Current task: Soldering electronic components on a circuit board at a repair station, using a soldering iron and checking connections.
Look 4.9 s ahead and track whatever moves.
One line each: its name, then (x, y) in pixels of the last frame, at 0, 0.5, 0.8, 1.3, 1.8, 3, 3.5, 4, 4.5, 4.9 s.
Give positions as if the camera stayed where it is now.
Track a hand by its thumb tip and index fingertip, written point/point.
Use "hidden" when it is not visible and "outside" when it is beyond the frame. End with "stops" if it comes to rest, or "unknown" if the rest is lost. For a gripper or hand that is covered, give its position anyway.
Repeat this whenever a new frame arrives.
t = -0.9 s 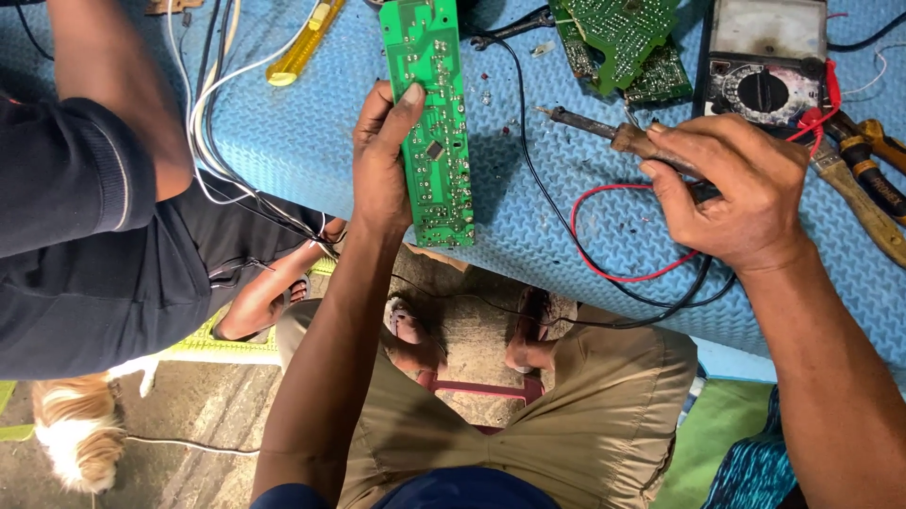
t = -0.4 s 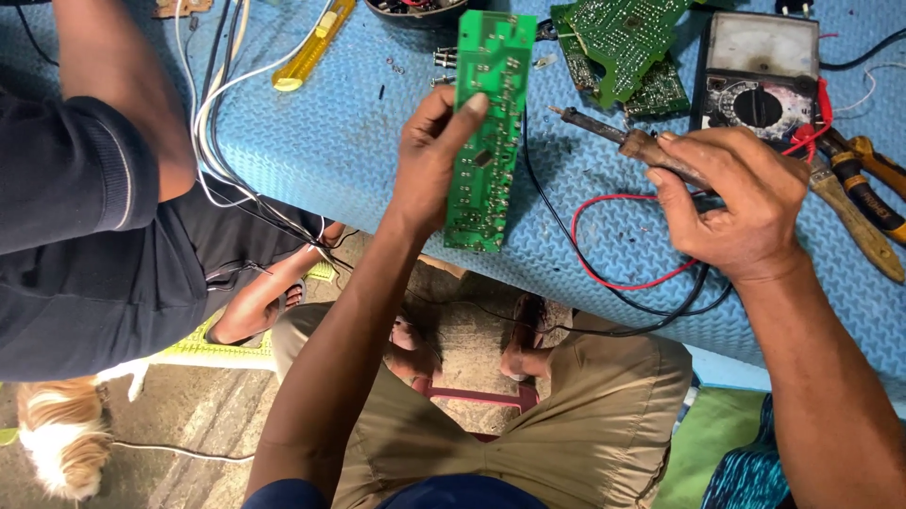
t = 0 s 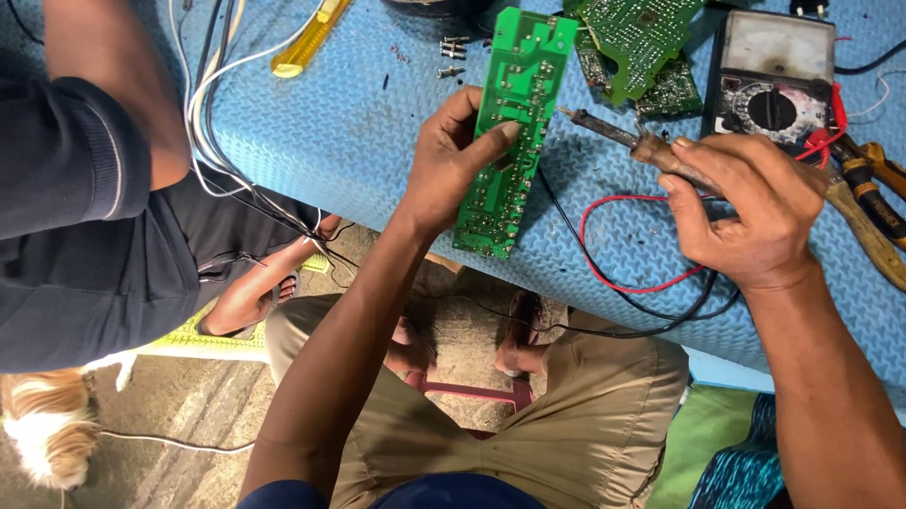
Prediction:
left hand: (511, 127)/(501, 128) (527, 138)/(519, 144) (528, 140)/(525, 140) (529, 138)/(529, 135) (527, 139)/(529, 136) (524, 141)/(528, 133) (522, 142)/(520, 137) (523, 143)/(523, 126) stops
right hand: (669, 174)/(681, 151) (663, 179)/(674, 158) stops

